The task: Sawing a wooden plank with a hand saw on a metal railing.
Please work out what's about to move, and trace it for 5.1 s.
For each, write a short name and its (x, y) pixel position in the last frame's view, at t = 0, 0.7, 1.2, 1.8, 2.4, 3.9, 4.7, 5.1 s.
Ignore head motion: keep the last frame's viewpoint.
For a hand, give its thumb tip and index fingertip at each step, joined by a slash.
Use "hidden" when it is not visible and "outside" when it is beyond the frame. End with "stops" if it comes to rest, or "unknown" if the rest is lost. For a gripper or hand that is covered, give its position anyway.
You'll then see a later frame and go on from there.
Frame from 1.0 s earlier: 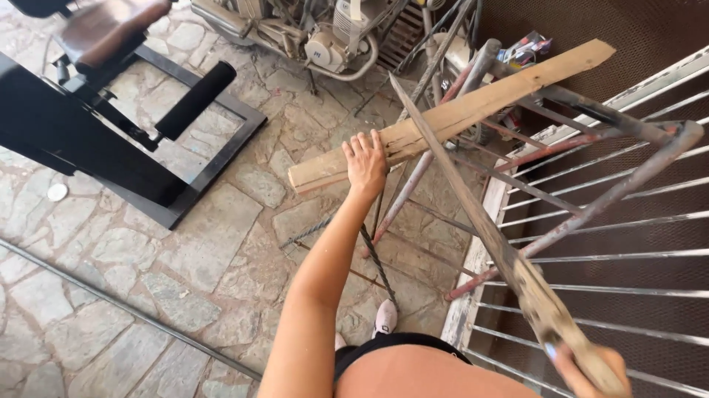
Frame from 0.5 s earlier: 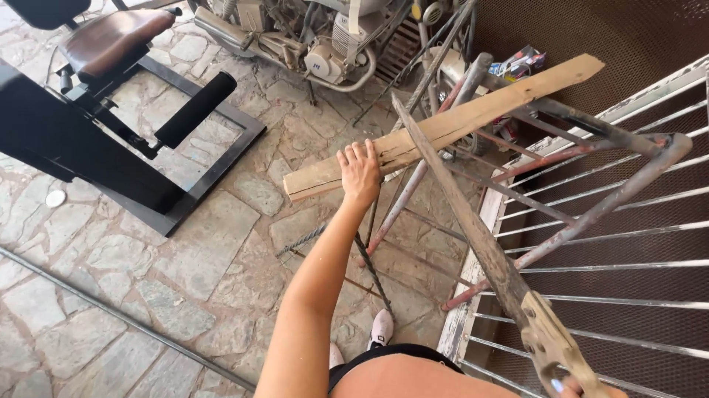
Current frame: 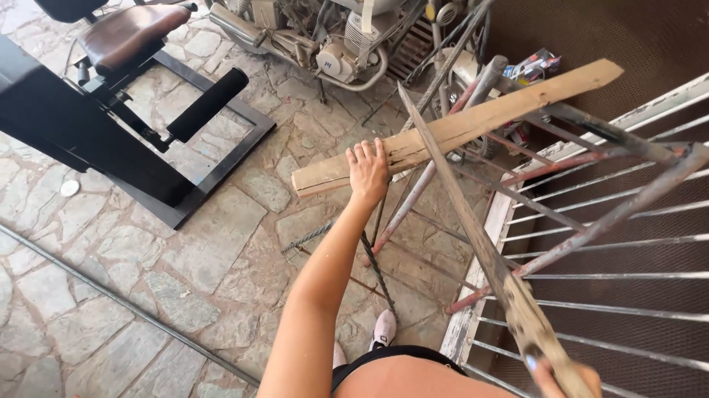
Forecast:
hand saw with wooden handle: (487, 252) (471, 213) (464, 191) (443, 156) (446, 144) (448, 164) (429, 148) (417, 141)
right hand: (528, 356)/(538, 354) (517, 313)/(527, 332) (506, 279)/(517, 300) (468, 228)/(482, 247) (475, 206)/(483, 223) (482, 238)/(479, 202) (459, 221)/(466, 231) (439, 201)/(450, 217)

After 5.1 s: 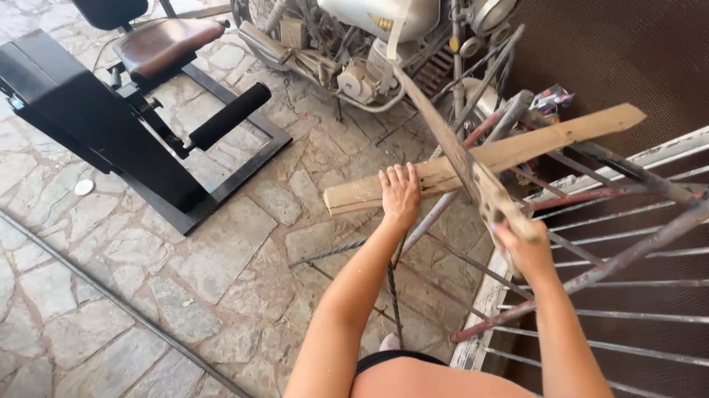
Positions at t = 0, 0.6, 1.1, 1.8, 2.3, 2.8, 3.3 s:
hand saw with wooden handle: (465, 166) (461, 151) (459, 143) (462, 149) (457, 145) (448, 134) (453, 141)
right hand: (484, 226)/(495, 244) (481, 209)/(489, 224) (479, 178)/(485, 191) (491, 188)/(504, 202) (485, 183)/(497, 203) (468, 187)/(471, 200) (477, 184)/(478, 196)

